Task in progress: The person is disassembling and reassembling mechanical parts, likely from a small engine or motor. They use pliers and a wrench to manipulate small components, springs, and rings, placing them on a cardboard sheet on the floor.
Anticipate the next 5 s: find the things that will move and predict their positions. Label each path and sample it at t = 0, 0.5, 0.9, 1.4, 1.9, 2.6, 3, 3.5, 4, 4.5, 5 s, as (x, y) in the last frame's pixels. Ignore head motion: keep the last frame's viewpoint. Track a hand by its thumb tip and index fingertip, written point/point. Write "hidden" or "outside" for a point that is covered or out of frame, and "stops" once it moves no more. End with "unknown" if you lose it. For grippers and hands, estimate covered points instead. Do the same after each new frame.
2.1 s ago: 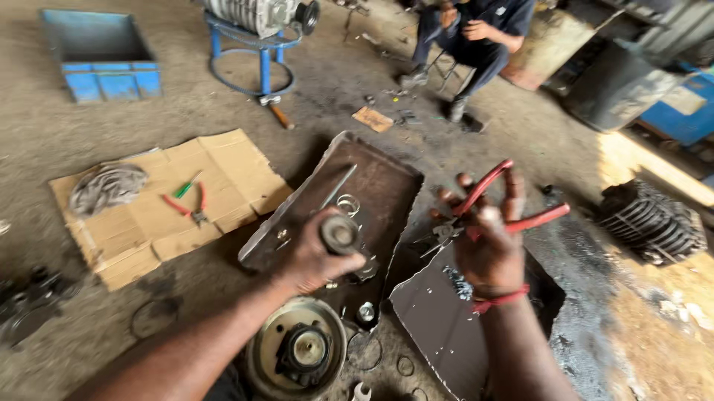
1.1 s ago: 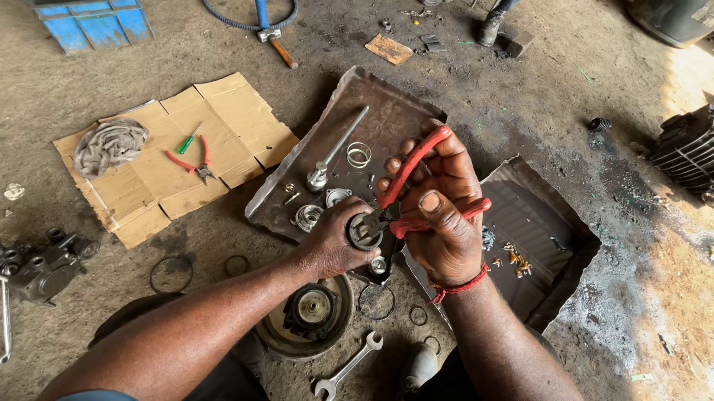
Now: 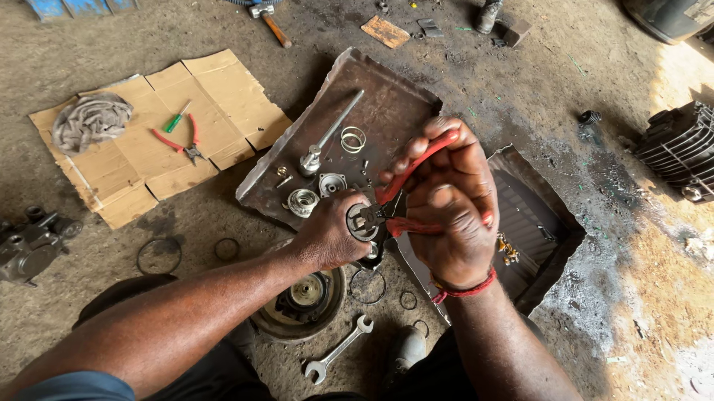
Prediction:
large red-handled pliers: (407, 200) (415, 209) (407, 213) (413, 206) (411, 197) (421, 199) (413, 204) (400, 215) (405, 225) (411, 204) (417, 196)
cylindrical metal valve body: (361, 222) (354, 218) (356, 226) (357, 228) (353, 216) (352, 221) (353, 211) (350, 206) (361, 210) (364, 224) (354, 203)
left hand: (366, 239)/(362, 223) (364, 242)/(360, 226) (361, 245)/(358, 227) (366, 240)/(362, 227) (363, 238)/(360, 220) (373, 241)/(365, 207) (378, 241)/(372, 220) (377, 234)/(375, 216) (383, 241)/(382, 221) (372, 255)/(373, 226) (374, 237)/(370, 205)
right hand: (441, 198)/(431, 138) (442, 196)/(455, 167) (428, 200)/(437, 181) (427, 185)/(439, 166) (439, 191)/(439, 136) (467, 215)/(468, 123) (445, 228)/(462, 162) (410, 240)/(423, 200) (409, 243)/(425, 223) (414, 186)/(430, 174) (433, 207)/(449, 161)

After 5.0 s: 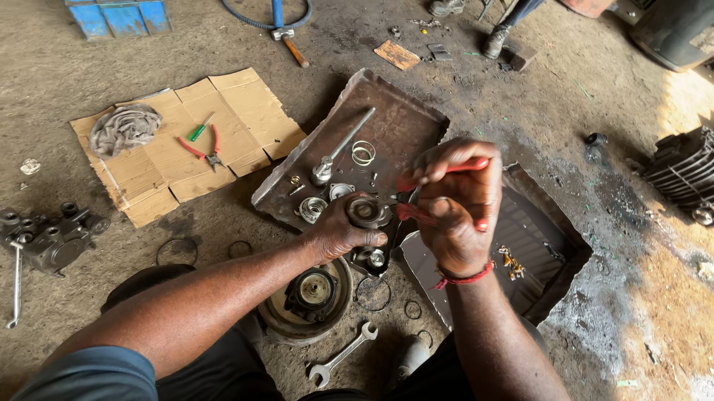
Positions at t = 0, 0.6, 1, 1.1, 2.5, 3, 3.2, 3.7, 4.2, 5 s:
large red-handled pliers: (424, 197) (417, 196) (412, 207) (410, 212) (424, 215) (424, 222) (420, 224) (408, 226) (403, 233) (401, 233)
cylindrical metal valve body: (365, 211) (371, 204) (371, 208) (372, 212) (375, 227) (377, 229) (373, 229) (368, 217) (371, 229) (367, 240)
left hand: (382, 243)/(379, 214) (395, 230)/(385, 213) (398, 231)/(383, 214) (398, 238)/(386, 227) (387, 241)/(387, 211) (385, 247)/(386, 220) (382, 242)/(382, 219) (375, 247)/(379, 221) (374, 256)/(382, 225) (363, 273)/(381, 229)
right hand: (437, 207)/(453, 167) (438, 213)/(457, 163) (423, 204)/(444, 195) (416, 221)/(430, 210) (475, 255)/(508, 110) (469, 248)/(495, 119) (459, 248)/(473, 138) (448, 271)/(466, 166) (440, 258)/(434, 185) (423, 223)/(415, 194)

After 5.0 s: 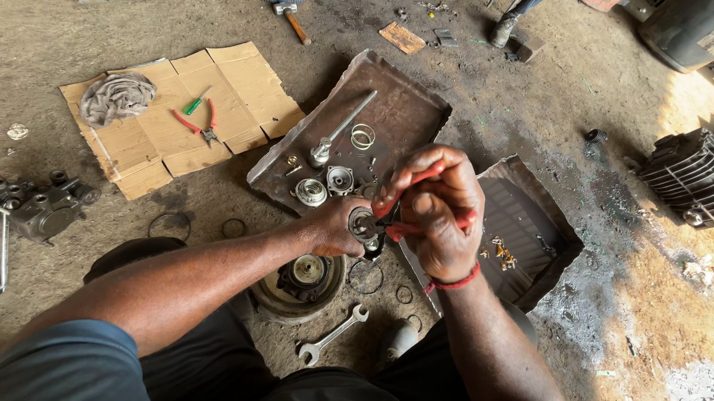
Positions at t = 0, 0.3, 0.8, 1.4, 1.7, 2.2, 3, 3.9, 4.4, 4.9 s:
large red-handled pliers: (402, 212) (395, 203) (398, 201) (405, 205) (410, 207) (423, 209) (454, 275) (450, 198) (486, 184) (454, 154)
cylindrical metal valve body: (364, 223) (361, 228) (362, 230) (364, 224) (366, 222) (374, 213) (373, 292) (377, 224) (366, 232) (367, 213)
left hand: (359, 255)/(378, 212) (360, 260)/(370, 239) (360, 260)/(365, 244) (371, 255)/(375, 231) (374, 246)/(363, 231) (387, 224)/(379, 213) (348, 328)/(375, 316) (390, 249)/(379, 224) (365, 258)/(363, 211) (369, 241)/(367, 218)
right hand: (426, 202)/(418, 173) (426, 171)/(412, 155) (429, 156)/(417, 150) (423, 173)/(421, 167) (434, 183)/(430, 177) (449, 180)/(451, 180) (503, 282)/(489, 264) (477, 195)/(491, 110) (512, 195)/(552, 94) (430, 172)/(482, 136)

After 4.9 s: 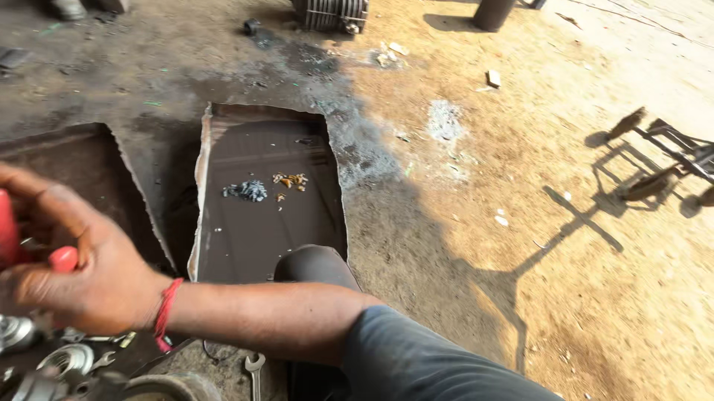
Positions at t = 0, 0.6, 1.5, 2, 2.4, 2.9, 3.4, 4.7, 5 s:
large red-handled pliers: (17, 245) outside outside outside outside outside outside outside outside
cylindrical metal valve body: (48, 379) outside outside outside outside outside outside outside outside
left hand: (129, 359)/(102, 344) (66, 361)/(30, 336) (62, 362)/(29, 347) (70, 399)/(57, 360) outside/(69, 388) (60, 366)/(5, 361) (52, 369)/outside outside (18, 367)/outside
right hand: (21, 288)/(18, 196) outside outside outside outside outside outside outside outside

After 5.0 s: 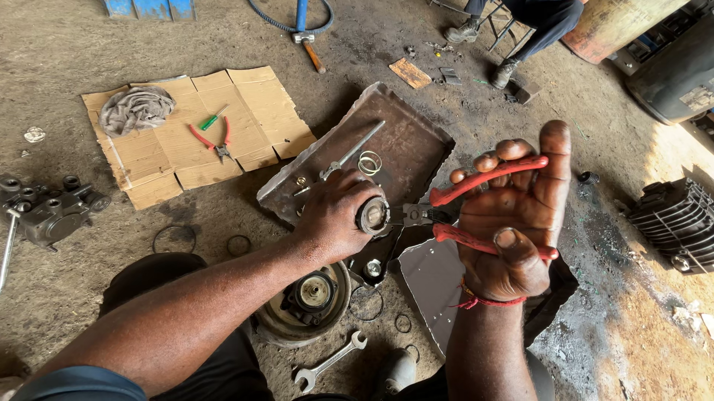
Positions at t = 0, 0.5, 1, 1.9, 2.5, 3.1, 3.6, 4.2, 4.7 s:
large red-handled pliers: (460, 213) (444, 211) (440, 208) (451, 207) (452, 218) (430, 208) (338, 227) (400, 257) (407, 271)
cylindrical metal valve body: (373, 215) (370, 222) (366, 218) (317, 244) (298, 247) (300, 263) stops
left hand: (380, 222)/(378, 194) (371, 227)/(374, 204) (365, 226)/(370, 205) (317, 264)/(314, 240) (310, 258)/(293, 233) (345, 246)/(344, 214) (328, 251)/(326, 217) (362, 229)/(368, 222) (368, 228)/(368, 228)
right hand: (503, 239)/(548, 139) (474, 223)/(492, 139) (466, 222)/(492, 153) (467, 213)/(519, 145) (446, 221)/(494, 163) (415, 224)/(449, 159) (348, 260)/(361, 183) (406, 284)/(396, 255) (411, 310)/(395, 283)

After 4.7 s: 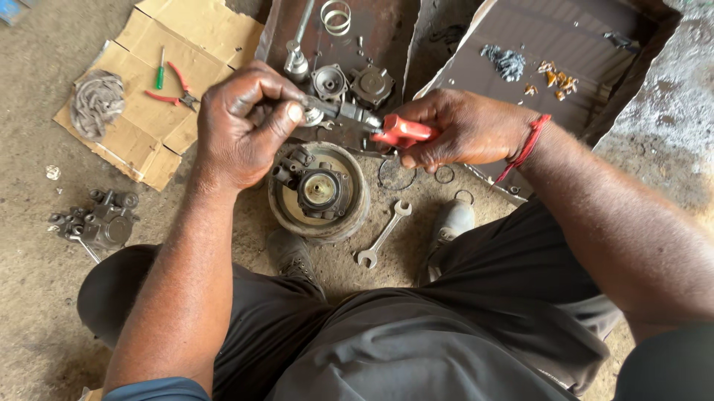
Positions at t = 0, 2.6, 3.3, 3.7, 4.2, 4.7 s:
large red-handled pliers: (385, 126) (535, 183) (565, 142) (557, 199) stops
small green-handled screwdriver: (160, 74) hidden (307, 106) (310, 118) stops
right hand: (406, 167)/(381, 147) (521, 173)/(524, 173) (583, 141)/(547, 134) (557, 166)/(541, 169) stops

